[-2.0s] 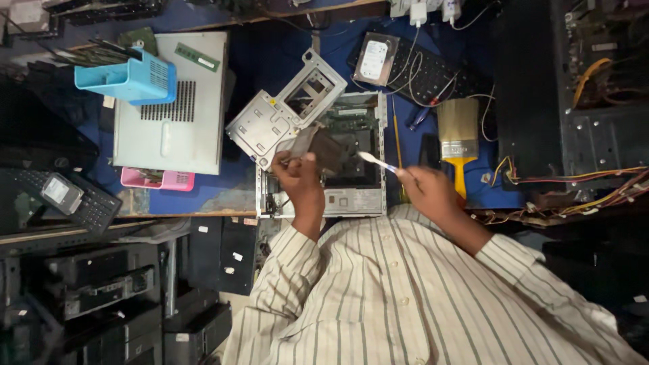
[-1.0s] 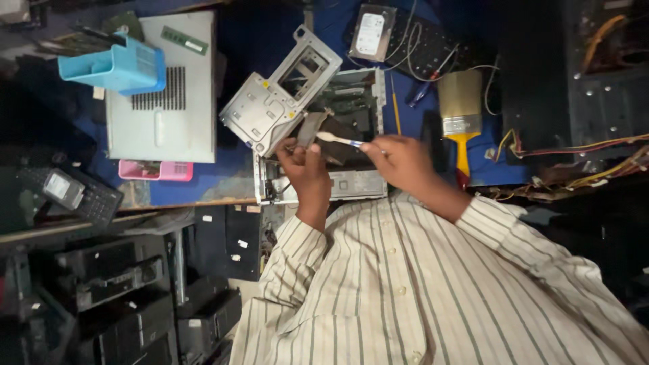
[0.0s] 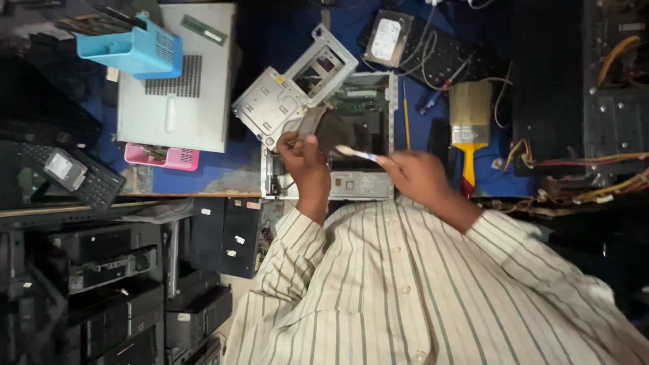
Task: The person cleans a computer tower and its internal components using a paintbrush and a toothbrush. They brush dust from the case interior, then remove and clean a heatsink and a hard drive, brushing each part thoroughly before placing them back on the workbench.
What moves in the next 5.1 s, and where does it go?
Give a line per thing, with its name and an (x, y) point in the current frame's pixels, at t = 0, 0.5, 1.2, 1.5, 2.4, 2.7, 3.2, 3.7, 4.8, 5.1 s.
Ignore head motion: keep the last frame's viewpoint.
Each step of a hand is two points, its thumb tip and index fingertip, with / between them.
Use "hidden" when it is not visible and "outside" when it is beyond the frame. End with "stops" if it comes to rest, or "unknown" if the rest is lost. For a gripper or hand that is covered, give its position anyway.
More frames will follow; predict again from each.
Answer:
finned metal heatsink: (327, 132) (327, 134) (323, 137) (311, 136) (272, 132) (284, 150) (290, 161) (303, 171) (285, 153) (282, 156)
white and blue toothbrush: (368, 156) (376, 162) (353, 133) (357, 153) (340, 168) (326, 155) (341, 161) (341, 155) (317, 169) (318, 168)
left hand: (311, 139)/(297, 135) (308, 139)/(295, 134) (307, 141)/(292, 132) (296, 136)/(282, 127) (258, 137)/(244, 124) (274, 172)/(250, 137) (283, 186)/(273, 134) (282, 177)/(301, 159) (271, 162)/(276, 144) (279, 163)/(280, 143)
right hand: (378, 160)/(394, 169) (385, 162)/(396, 171) (370, 144)/(381, 155) (366, 160)/(375, 170) (347, 180)/(348, 198) (300, 186)/(320, 158) (313, 184)/(319, 166) (326, 177)/(321, 177) (322, 180)/(327, 187) (323, 181)/(330, 190)

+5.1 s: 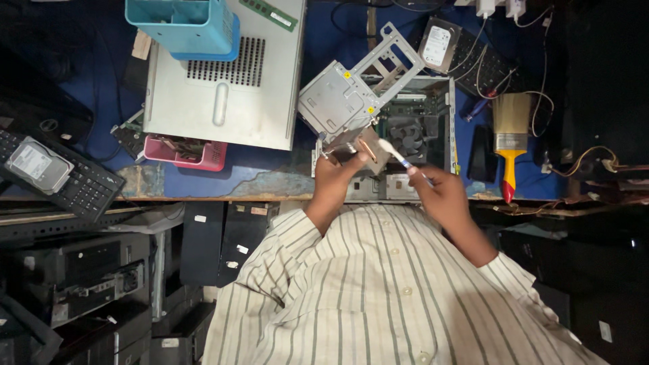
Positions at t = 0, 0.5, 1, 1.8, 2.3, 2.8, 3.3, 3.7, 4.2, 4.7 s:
finned metal heatsink: (364, 150) (366, 153) (377, 166) (377, 164) (370, 168) (372, 168) (355, 153) (359, 153) (396, 144) (459, 136)
white and blue toothbrush: (404, 161) (415, 150) (405, 167) (421, 158) (412, 168) (421, 155) (434, 158) (424, 161) (406, 153) (517, 114)
left hand: (366, 156)/(359, 138) (382, 170)/(347, 125) (382, 183)/(362, 130) (378, 177)/(362, 134) (377, 176)/(357, 141) (378, 180)/(358, 140) (370, 174)/(343, 130) (340, 146)/(371, 134) (377, 143)/(388, 135) (458, 146)/(446, 99)
right hand: (412, 173)/(412, 183) (424, 165)/(413, 181) (418, 175)/(426, 174) (428, 165)/(436, 170) (419, 174)/(427, 173) (425, 161)/(436, 165) (440, 165)/(445, 171) (433, 174)/(431, 179) (399, 174)/(427, 144) (485, 146)/(470, 135)

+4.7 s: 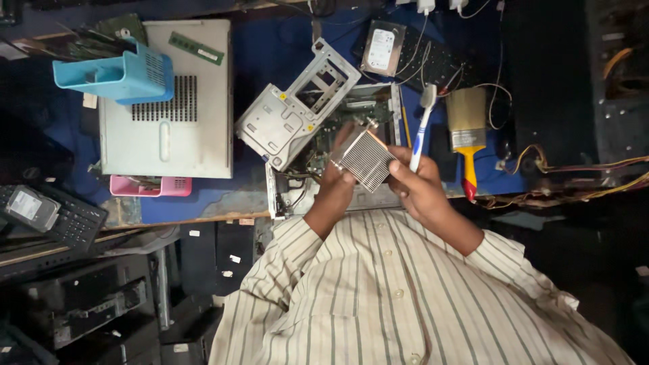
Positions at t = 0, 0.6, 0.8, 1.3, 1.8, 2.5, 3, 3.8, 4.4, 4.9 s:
finned metal heatsink: (365, 159) (362, 128) (347, 118) (331, 110) (311, 124) (312, 177) (329, 172) (333, 172) (333, 173) (327, 173)
white and blue toothbrush: (421, 130) (423, 149) (404, 155) (389, 155) (394, 155) (374, 170) (370, 169) (374, 172) (373, 171) (375, 160)
left hand: (348, 176)/(351, 124) (367, 145)/(351, 78) (361, 140)/(324, 69) (343, 130)/(317, 65) (298, 134)/(301, 87) (331, 182)/(290, 166) (346, 181)/(304, 162) (350, 182)/(309, 162) (348, 183)/(310, 159) (343, 185)/(307, 156)
right hand: (393, 165)/(385, 153) (429, 153)/(429, 156) (412, 159)/(416, 156) (393, 155)/(392, 161) (404, 163)/(400, 174) (384, 177)/(386, 176) (379, 176)/(383, 173) (383, 176)/(387, 173) (382, 177)/(385, 176) (383, 172)/(387, 171)

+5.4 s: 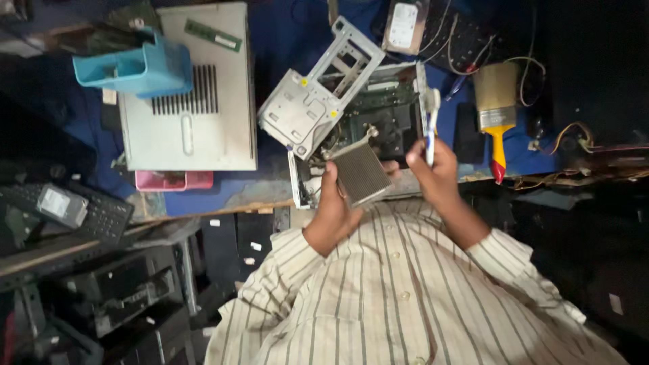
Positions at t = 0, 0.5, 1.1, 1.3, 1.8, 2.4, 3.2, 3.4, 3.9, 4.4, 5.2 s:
finned metal heatsink: (360, 171) (369, 181) (377, 180) (377, 180) (388, 177) (409, 171) (429, 166) (445, 170) (450, 192) (427, 196) (322, 220)
white and blue toothbrush: (431, 129) (453, 174) (451, 172) (444, 166) (432, 167) (457, 170) (506, 168) (514, 171) (495, 186) (464, 191) hidden
left hand: (326, 158)/(377, 152) (328, 160)/(395, 163) (337, 158)/(406, 168) (338, 159)/(406, 165) (350, 163)/(412, 162) (374, 159)/(430, 160) (395, 153)/(451, 149) (415, 168)/(451, 149) (440, 196)/(432, 150) (412, 200)/(412, 161) (294, 209)/(320, 203)
right hand: (410, 155)/(416, 157) (414, 203)/(425, 189) (422, 199)/(428, 187) (421, 196)/(422, 185) (392, 218)/(419, 174) (444, 197)/(456, 178) (512, 173)/(519, 180) (526, 176)/(527, 178) (499, 190)/(506, 182) (472, 200)/(475, 191) (203, 333)/(212, 326)

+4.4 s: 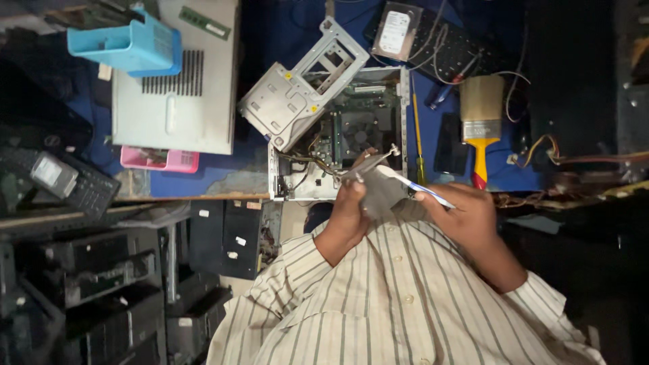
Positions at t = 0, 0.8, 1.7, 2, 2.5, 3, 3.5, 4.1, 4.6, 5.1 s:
finned metal heatsink: (378, 187) (281, 201) (221, 205) (215, 193) (206, 176) (232, 204) (259, 211) (266, 206) (290, 192) (317, 155)
white and blue toothbrush: (415, 187) hidden hidden hidden hidden (68, 200) (261, 231) (267, 230) (296, 225) (341, 181)
left hand: (358, 185)/(373, 153) (253, 186)/(282, 186) (211, 196)/(247, 196) (226, 191)/(261, 196) (245, 174)/(279, 182) (223, 174)/(260, 179) (235, 193)/(270, 191) (238, 187)/(271, 185) (266, 171)/(284, 184) (288, 147)/(316, 142)
right hand: (421, 196)/(426, 188) (119, 277)/(129, 271) outside (23, 285)/(7, 254) (24, 273)/outside (130, 235)/(124, 193) (264, 241)/(274, 240) (266, 238)/(276, 233) (297, 232)/(307, 227) (345, 189)/(352, 183)

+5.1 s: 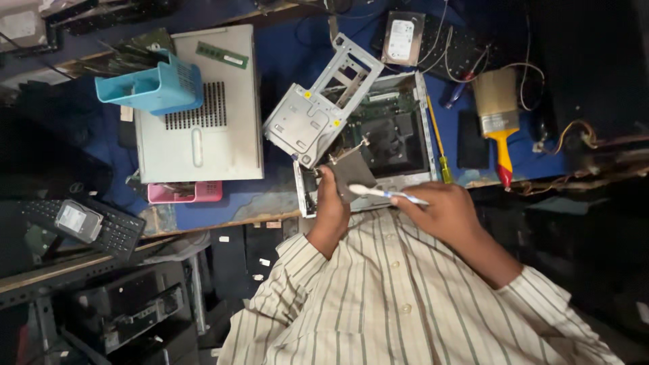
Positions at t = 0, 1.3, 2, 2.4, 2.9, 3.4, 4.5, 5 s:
finned metal heatsink: (351, 172) (376, 173) (371, 178) (375, 178) (374, 178) (369, 178) (370, 200) (422, 189)
white and blue toothbrush: (388, 195) (420, 159) (429, 169) (427, 168) (418, 161) (421, 180) (395, 191) (448, 192)
left hand: (322, 169)/(347, 159) (349, 167)/(370, 159) (343, 175)/(365, 163) (346, 172)/(367, 161) (345, 170)/(372, 161) (342, 168)/(375, 159) (342, 189)/(365, 180) (394, 195)/(417, 182)
right hand: (395, 202)/(399, 195) (430, 165)/(433, 160) (437, 170)/(438, 167) (436, 169)/(438, 164) (430, 169)/(435, 160) (432, 182)/(436, 174) (406, 201)/(413, 189) (461, 191)/(461, 182)

